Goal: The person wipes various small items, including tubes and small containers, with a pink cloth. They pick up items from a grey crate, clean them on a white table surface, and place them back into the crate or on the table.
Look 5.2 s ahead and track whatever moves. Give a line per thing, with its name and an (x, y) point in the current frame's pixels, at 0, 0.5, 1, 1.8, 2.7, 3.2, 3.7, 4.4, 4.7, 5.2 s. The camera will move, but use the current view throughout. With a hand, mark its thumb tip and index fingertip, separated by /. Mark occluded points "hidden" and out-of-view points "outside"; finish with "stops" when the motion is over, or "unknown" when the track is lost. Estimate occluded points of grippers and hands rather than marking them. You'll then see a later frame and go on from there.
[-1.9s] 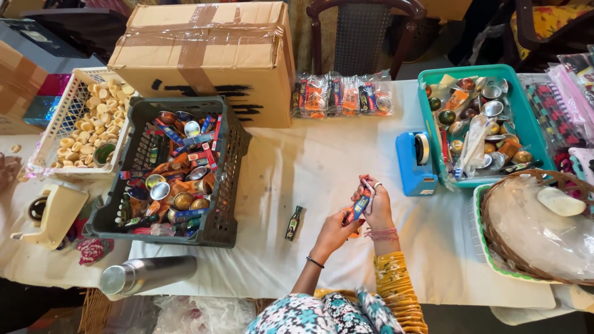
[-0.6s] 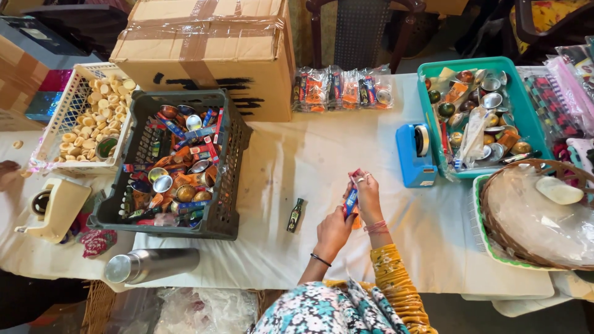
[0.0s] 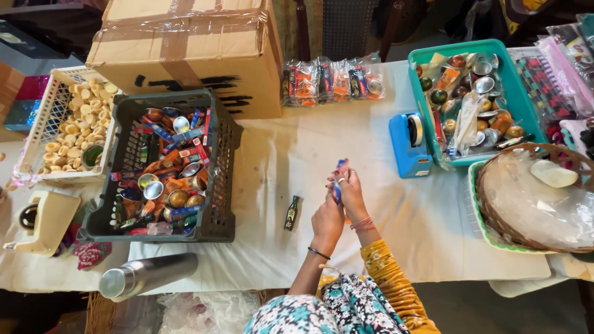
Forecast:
blue and red toothpaste box: (338, 184) (333, 169) (314, 187) (279, 187) stops
orange sachet: hidden hidden hidden hidden hidden (331, 198) (339, 199) (351, 200) (349, 203) (323, 184)
pink cloth: (338, 174) (332, 180) (330, 185) (370, 177) (317, 169) (337, 165) (331, 177) (360, 176) (372, 181) (333, 173)
left hand: (343, 201)/(333, 191) (336, 193)/(336, 215) (328, 188)/(328, 182) (361, 219)/(358, 196) (306, 176)/(325, 164) (313, 183)/(334, 174) (337, 188)/(337, 177) (351, 204)/(348, 185) (342, 207)/(340, 190) (329, 186)/(322, 181)
right hand: (342, 169)/(339, 170) (345, 168)/(326, 173) (334, 180)/(325, 188) (388, 170)/(387, 169) (317, 180)/(314, 165) (334, 173)/(329, 160) (344, 175)/(332, 171) (369, 168)/(358, 176) (378, 171)/(373, 177) (352, 169)/(337, 169)

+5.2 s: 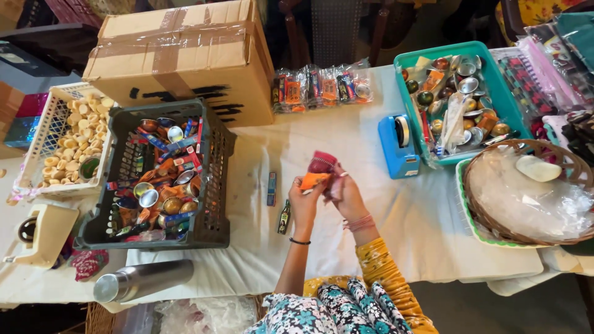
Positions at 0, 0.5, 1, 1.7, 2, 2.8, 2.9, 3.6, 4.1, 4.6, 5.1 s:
orange sachet: (315, 180) (344, 198) (329, 185) (329, 181) (330, 187) (333, 201) hidden hidden hidden hidden (314, 197)
pink cloth: (326, 171) (357, 174) (350, 170) (363, 164) (326, 169) (338, 178) (343, 178) (305, 184) (297, 201) (313, 193) (322, 183)
left hand: (322, 183)/(315, 179) (349, 202)/(340, 198) (326, 187)/(322, 182) (322, 190)/(321, 185) (317, 180)/(328, 172) (333, 191)/(331, 181) (336, 193)/(334, 182) (302, 186)/(319, 179) (281, 190)/(295, 180) (294, 191)/(300, 179) (311, 194)/(314, 186)
right hand: (344, 165)/(329, 167) (368, 158)/(360, 179) (368, 160)/(360, 175) (373, 162)/(362, 169) (327, 177)/(319, 169) (342, 171)/(343, 175) (346, 169)/(346, 176) (316, 186)/(313, 182) (306, 202)/(298, 193) (321, 193)/(318, 184) (328, 182)/(328, 178)

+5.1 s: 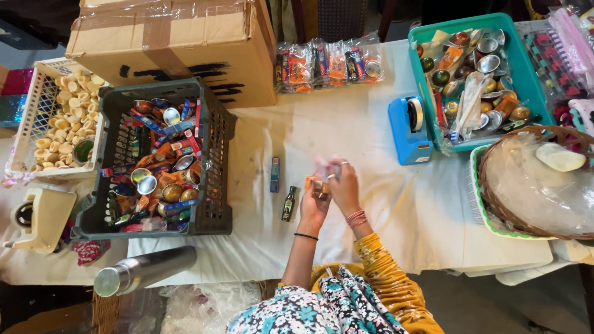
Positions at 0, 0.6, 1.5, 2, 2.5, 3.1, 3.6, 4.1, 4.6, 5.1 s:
orange sachet: (316, 183) (298, 188) (307, 182) stops
pink cloth: (326, 170) (366, 176) (372, 186) stops
small clear plastic bag: hidden hidden hidden hidden hidden hidden hidden hidden (415, 195) (271, 186)
left hand: (313, 180)/(316, 172) (314, 189)/(297, 180) (319, 202)/(292, 182) (321, 206)/(294, 183) (320, 206)/(294, 183) (383, 207)/(372, 185) (466, 206)/(477, 202) (459, 216)/(474, 208) (368, 187)/(385, 186) (263, 182)/(266, 177)
right hand: (331, 168)/(332, 164) (372, 174)/(374, 172) (498, 178)/(516, 173) (509, 184)/(518, 185) (508, 195)/(513, 195) (503, 195)/(504, 194) (505, 189)/(507, 184) (495, 202)/(512, 195) (401, 226)/(392, 221) (335, 218)/(325, 202)

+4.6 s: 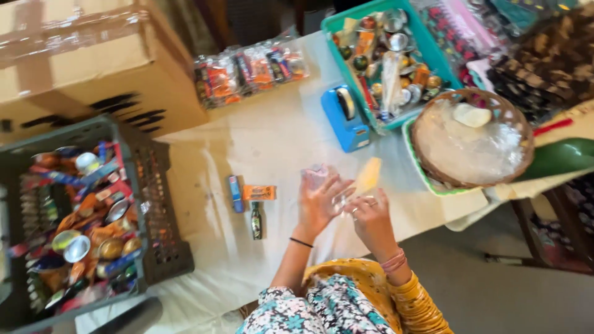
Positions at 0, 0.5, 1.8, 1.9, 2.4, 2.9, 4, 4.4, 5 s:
blue and red toothpaste box: (236, 193) (236, 193) (236, 193) (236, 193) (236, 193) (236, 193) (237, 189) (237, 188) (272, 152)
small dark green bottle: (256, 221) (256, 221) (292, 148) (294, 145) (294, 166) (291, 174) (225, 216) (211, 219) (230, 214)
small clear plastic bag: (364, 180) (224, 205) (248, 189) (255, 189) (275, 188) (277, 190) (239, 202) (228, 211) (241, 203)
left hand: (319, 183)/(336, 177) (214, 204)/(216, 197) (246, 189)/(247, 182) (256, 188)/(256, 181) (269, 192)/(271, 186) (271, 194)/(273, 188) (229, 197)/(232, 192) (213, 204)/(210, 195) (237, 198)/(235, 191)
right hand: (358, 213)/(349, 210) (296, 221)/(282, 208) (304, 151)/(305, 142) (313, 147)/(311, 136) (314, 164)/(308, 156) (311, 168)/(302, 164) (272, 168)/(268, 163) (249, 222)/(239, 207) (290, 155)/(283, 151)

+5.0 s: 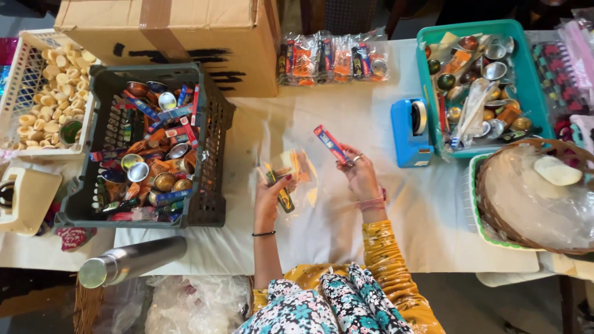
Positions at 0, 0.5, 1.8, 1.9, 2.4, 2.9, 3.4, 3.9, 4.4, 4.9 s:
blue and red toothpaste box: (332, 145) (401, 130) (342, 160) (338, 163) (310, 195) (282, 191) (305, 194) (316, 197) (314, 193) (317, 186)
orange sachet: (299, 167) (299, 167) (299, 167) (299, 167) (299, 167) (300, 169) (346, 157) (338, 193) (325, 200) (329, 193)
small dark green bottle: (280, 190) (308, 193) (312, 197) (312, 199) (301, 202) (274, 200) (296, 203) (304, 203) (304, 199) (301, 196)
small clear plastic bag: (290, 184) (318, 190) (317, 196) (318, 197) (308, 198) (283, 195) (303, 199) (314, 197) (316, 194) (324, 189)
left hand: (287, 178)/(287, 170) (324, 189)/(326, 181) (326, 190)/(332, 178) (327, 190)/(332, 179) (310, 185)/(316, 176) (278, 178)/(280, 171) (308, 184)/(310, 176) (318, 189)/(321, 180) (306, 179)/(320, 178) (319, 191)/(317, 175)
right hand: (350, 153)/(344, 147) (388, 150)/(394, 137) (343, 171)/(351, 136) (339, 172)/(346, 140) (331, 163)/(326, 162) (301, 195)/(303, 177) (359, 156)/(359, 149) (350, 175)/(340, 168) (335, 191)/(331, 170) (348, 182)/(339, 176)

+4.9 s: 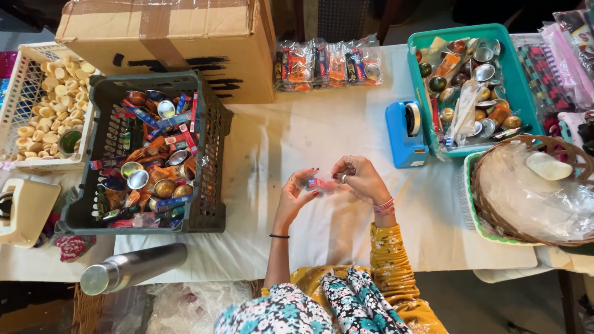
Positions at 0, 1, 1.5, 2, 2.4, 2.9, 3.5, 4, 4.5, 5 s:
blue and red toothpaste box: (314, 184) (302, 187) (310, 183) (326, 172) (367, 102) (370, 77) (364, 67) stops
orange sachet: (325, 186) (315, 186) (323, 183) (338, 176) (381, 110) (383, 81) (377, 70) stops
small dark green bottle: (299, 194) (294, 190) (302, 186) (316, 175) (360, 107) (361, 84) (356, 72) stops
small clear plastic bag: (321, 186) (311, 187) (318, 184) (333, 175) (374, 106) (374, 77) (368, 67) stops
left hand: (316, 189)/(314, 173) (295, 193)/(301, 190) (303, 196)/(299, 183) (295, 196)/(292, 190) (304, 200)/(290, 186) (307, 201)/(292, 186) (307, 196)/(293, 181) (283, 177)/(276, 176) (188, 166)/(182, 166) (162, 163)/(139, 155)
right hand: (344, 179)/(335, 173) (330, 189)/(326, 185) (334, 186)/(330, 181) (350, 181)/(345, 174) (396, 121)/(391, 113) (392, 80)/(387, 77) (365, 144)/(369, 134) (355, 197)/(357, 180) stops

